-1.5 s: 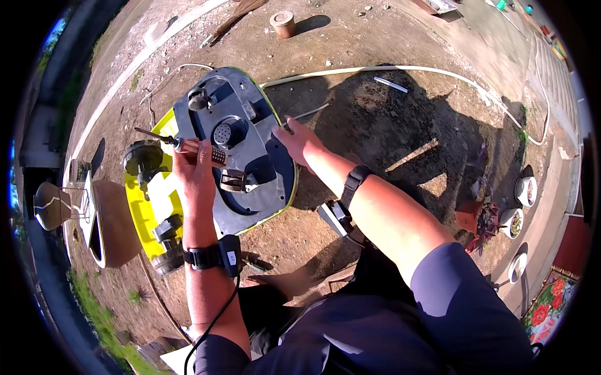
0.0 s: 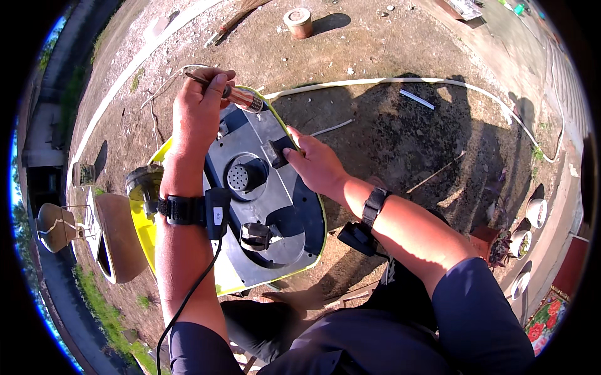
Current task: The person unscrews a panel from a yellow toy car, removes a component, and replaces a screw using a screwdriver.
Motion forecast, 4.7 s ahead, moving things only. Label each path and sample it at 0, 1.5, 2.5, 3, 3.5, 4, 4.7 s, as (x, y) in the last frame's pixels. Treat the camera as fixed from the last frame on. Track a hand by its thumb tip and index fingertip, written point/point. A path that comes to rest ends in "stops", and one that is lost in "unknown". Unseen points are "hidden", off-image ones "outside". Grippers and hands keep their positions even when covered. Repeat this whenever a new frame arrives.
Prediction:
screwdriver with stars-and-stripes handle: (228, 93) (135, 115) (233, 271) (251, 274) (251, 271) (244, 277) (248, 274)
black plastic panel with caster wheels: (258, 192) (255, 182) (253, 190) (257, 189) (258, 189) (235, 227) (241, 222)
yellow ride-on toy car: (225, 197) (224, 195) (213, 217) (219, 220) (219, 221) (202, 248) (207, 246)
left hand: (220, 76)/(226, 76) (123, 110)/(131, 107) (244, 274)/(235, 264) (260, 281)/(242, 264) (261, 279)/(243, 264) (250, 285)/(241, 280) (255, 281)/(247, 280)
right hand: (287, 153)/(289, 130) (296, 149)/(295, 127) (310, 134)/(308, 123) (317, 127)/(309, 124) (315, 128)/(310, 122) (221, 229)/(205, 227) (229, 229)/(216, 221)

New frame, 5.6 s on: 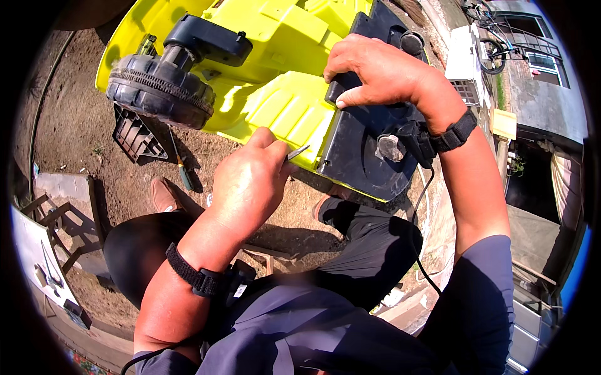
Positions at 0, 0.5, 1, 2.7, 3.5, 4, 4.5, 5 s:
screwdriver with stars-and-stripes handle: (295, 154) (289, 157) (278, 155) (275, 161) (278, 159) (251, 137) (392, 158) (324, 139)
black plastic panel with caster wheels: (379, 114) (376, 114) (383, 100) stops
yellow ride-on toy car: (277, 75) (272, 73) (280, 71) (279, 75) (282, 71) (285, 66) stops
left hand: (289, 171)/(281, 158) (299, 173)/(283, 158) (294, 173)/(277, 158) (291, 177)/(273, 163) (293, 174)/(272, 164) (274, 136)/(269, 140) (417, 116)/(382, 147) (351, 129)/(332, 128)
right hand: (345, 101)/(334, 76) (340, 98)/(330, 74) (320, 173)/(315, 124) (325, 177)/(325, 134) (314, 178)/(319, 130) (312, 172)/(330, 118) (317, 169)/(332, 118) (326, 158)/(330, 118)

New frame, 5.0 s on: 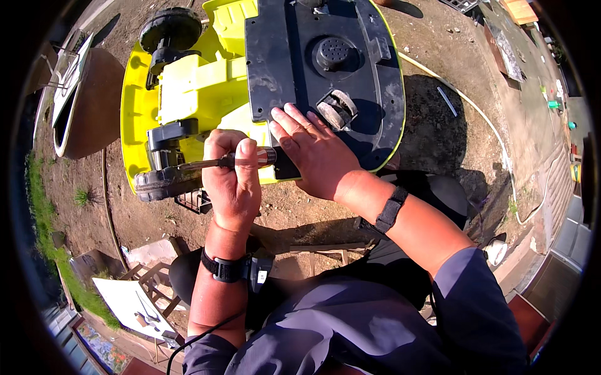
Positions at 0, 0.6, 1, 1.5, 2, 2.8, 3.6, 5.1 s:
screwdriver with stars-and-stripes handle: (230, 160) (219, 56) (214, 42) (102, 206) (121, 248) hidden hidden (182, 255)
left hand: (244, 141)/(243, 144) (251, 56)/(233, 55) (246, 47)/(231, 49) (94, 195)/(104, 185) (111, 240)/(116, 236) (199, 194)/(197, 195) (207, 190)/(206, 188) (165, 277)/(164, 252)
right hand: (298, 155)/(276, 122) (296, 161)/(276, 128) (294, 162)/(274, 129) (299, 167)/(277, 123) (311, 159)/(279, 120) (276, 239)/(253, 221) (273, 226)/(256, 210) (258, 235)/(252, 233)

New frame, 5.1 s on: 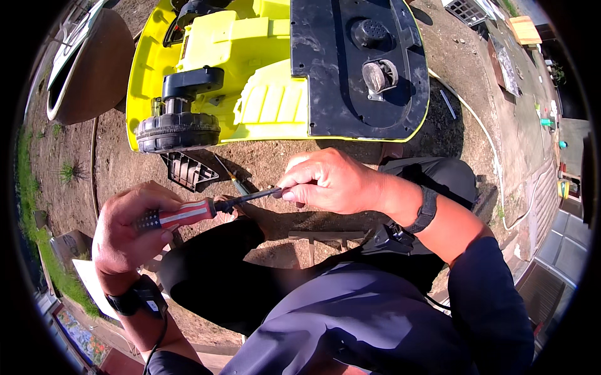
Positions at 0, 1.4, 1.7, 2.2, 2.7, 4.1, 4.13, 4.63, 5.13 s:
screwdriver with stars-and-stripes handle: (195, 212) (285, 135) (280, 137) (263, 122) (228, 124) (289, 113) (290, 112) (317, 108) (330, 98)
small metal screw: (285, 189) hidden hidden (364, 124) (317, 124) (341, 120) (341, 120) (349, 117) (355, 115)
left hand: (169, 241)/(172, 207) (247, 134)/(232, 118) (241, 124)/(230, 120) (222, 125)/(200, 96) (187, 120)/(153, 95) (282, 121)/(247, 62) (285, 120)/(251, 60) (310, 119)/(316, 53) (319, 119)/(336, 61)
right hand: (291, 194)/(282, 193) (383, 127)/(375, 126) (379, 128)/(375, 126) (363, 134)/(356, 120) (351, 136)/(351, 118) (352, 137)/(348, 119) (351, 136)/(347, 118) stops

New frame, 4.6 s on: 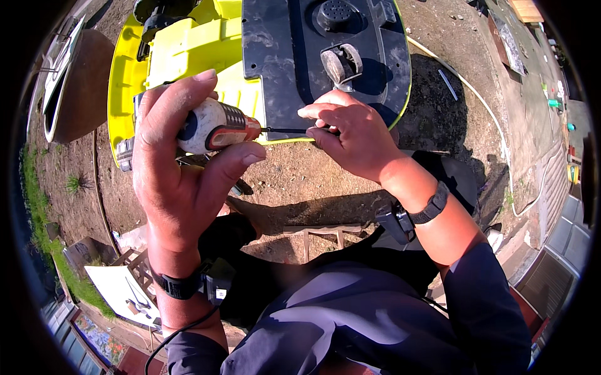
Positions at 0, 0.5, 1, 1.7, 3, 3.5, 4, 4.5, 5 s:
screwdriver with stars-and-stripes handle: (228, 128) (232, 117) (235, 124) (239, 99) (232, 92) stops
left hand: (235, 135)/(202, 73) (232, 139)/(222, 76) (236, 143)/(218, 79) (236, 94)/(238, 44) (237, 80)/(224, 35) (241, 86)/(226, 40) (228, 78)/(222, 38) (217, 78)/(216, 33) (219, 77)/(220, 35)
right hand: (315, 134)/(304, 116) (311, 134)/(304, 115) (309, 133)/(302, 115) (309, 131)/(303, 114) (310, 131)/(302, 113) (307, 139)/(301, 114) (313, 145)/(301, 113) stops

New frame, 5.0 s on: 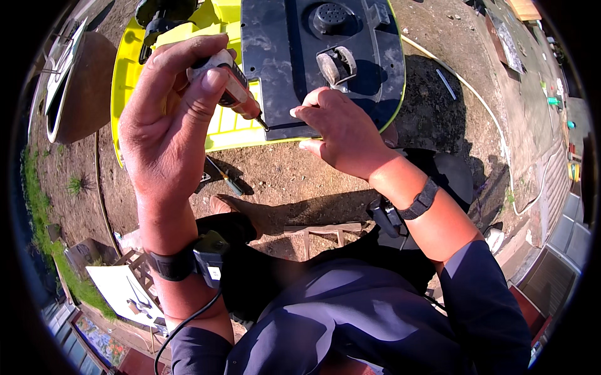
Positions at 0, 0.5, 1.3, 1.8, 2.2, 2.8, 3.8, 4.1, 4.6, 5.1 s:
screwdriver with stars-and-stripes handle: (236, 90) (234, 98) (233, 95) (237, 98) (235, 95) (229, 94) (205, 128) (196, 125) (196, 123) (168, 168)
small metal screw: (267, 128) (269, 127) (266, 129) (266, 130) (267, 129) (265, 132) (249, 126) (240, 129) (245, 126) hidden
left hand: (221, 77)/(222, 39) (209, 79)/(225, 44) (232, 88)/(226, 43) (242, 96)/(233, 48) (237, 97)/(221, 43) (233, 101)/(215, 46) (199, 140)/(173, 105) (199, 133)/(169, 103) (202, 127)/(165, 100) (132, 164)/(125, 150)
right hand: (311, 143)/(299, 113) (310, 143)/(300, 113) (308, 143)/(299, 112) (308, 143)/(299, 112) (309, 142)/(298, 112) (309, 141)/(298, 111) (304, 122)/(295, 95) (304, 121)/(294, 94) (302, 119)/(294, 93) (301, 102)/(295, 76)

